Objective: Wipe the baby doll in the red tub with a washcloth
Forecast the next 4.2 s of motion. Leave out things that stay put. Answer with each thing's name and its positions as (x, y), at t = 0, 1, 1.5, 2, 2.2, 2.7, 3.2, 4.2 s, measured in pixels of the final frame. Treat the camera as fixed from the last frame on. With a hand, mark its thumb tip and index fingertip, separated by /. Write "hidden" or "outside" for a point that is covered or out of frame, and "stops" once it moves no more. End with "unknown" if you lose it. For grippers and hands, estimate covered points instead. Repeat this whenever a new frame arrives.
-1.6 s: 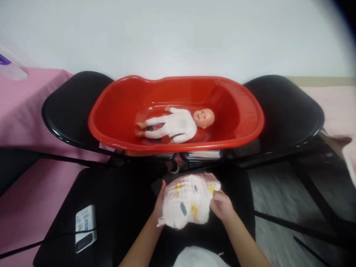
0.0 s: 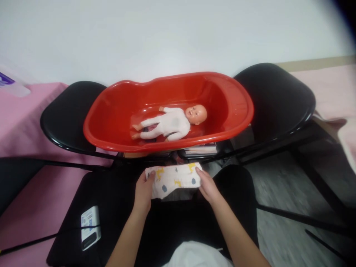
white patterned washcloth: (173, 179) (184, 186) (186, 185) (193, 185) (186, 186) (185, 187) (183, 185) (186, 182)
left hand: (156, 170)/(156, 169) (168, 176)/(170, 178) (172, 186)/(169, 189) unknown
right hand: (195, 168)/(190, 168) (198, 174)/(194, 177) (203, 174)/(201, 172) (195, 175)/(188, 173) (194, 174)/(186, 172) (195, 175)/(193, 175) (194, 177)/(188, 175) (190, 173)/(189, 173)

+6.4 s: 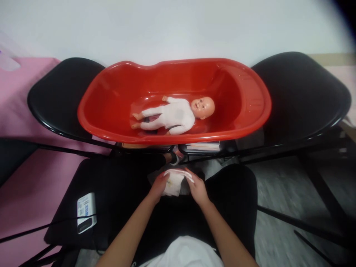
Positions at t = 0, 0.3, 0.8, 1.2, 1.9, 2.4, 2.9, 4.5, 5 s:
white patterned washcloth: (176, 182) (173, 184) (174, 179) (179, 181) (178, 182) (177, 184) (179, 185) (182, 185) (178, 174)
right hand: (187, 177)/(183, 170) (181, 187)/(173, 175) (171, 195)/(166, 182) (189, 170)/(185, 175) (182, 179)/(183, 169) (178, 181)/(178, 177) (183, 173)/(178, 177) (182, 173)/(176, 175) (176, 173)/(173, 173)

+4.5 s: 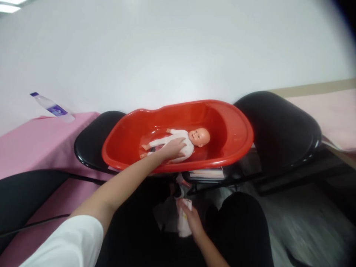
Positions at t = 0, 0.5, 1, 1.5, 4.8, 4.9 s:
white patterned washcloth: (184, 217) (182, 204) (182, 208) (180, 206) (189, 140) (189, 139)
baby doll with white body: hidden (176, 142) (175, 138) (174, 134) (172, 132) (172, 132)
right hand: (182, 202)/(179, 205) (179, 203)/(177, 203) (178, 203)/(176, 204) (173, 209)/(173, 204) (192, 147)/(191, 148) (192, 147)/(191, 148)

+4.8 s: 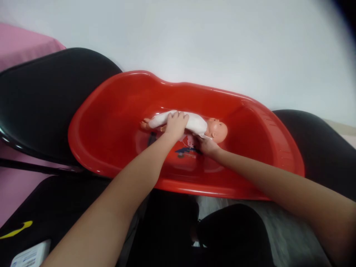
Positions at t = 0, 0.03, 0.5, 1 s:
white patterned washcloth: (202, 139) (203, 138) (189, 136) (202, 139)
right hand: (204, 149)/(201, 149) (204, 149)/(201, 149) (179, 145)/(178, 145) (200, 149)/(199, 147)

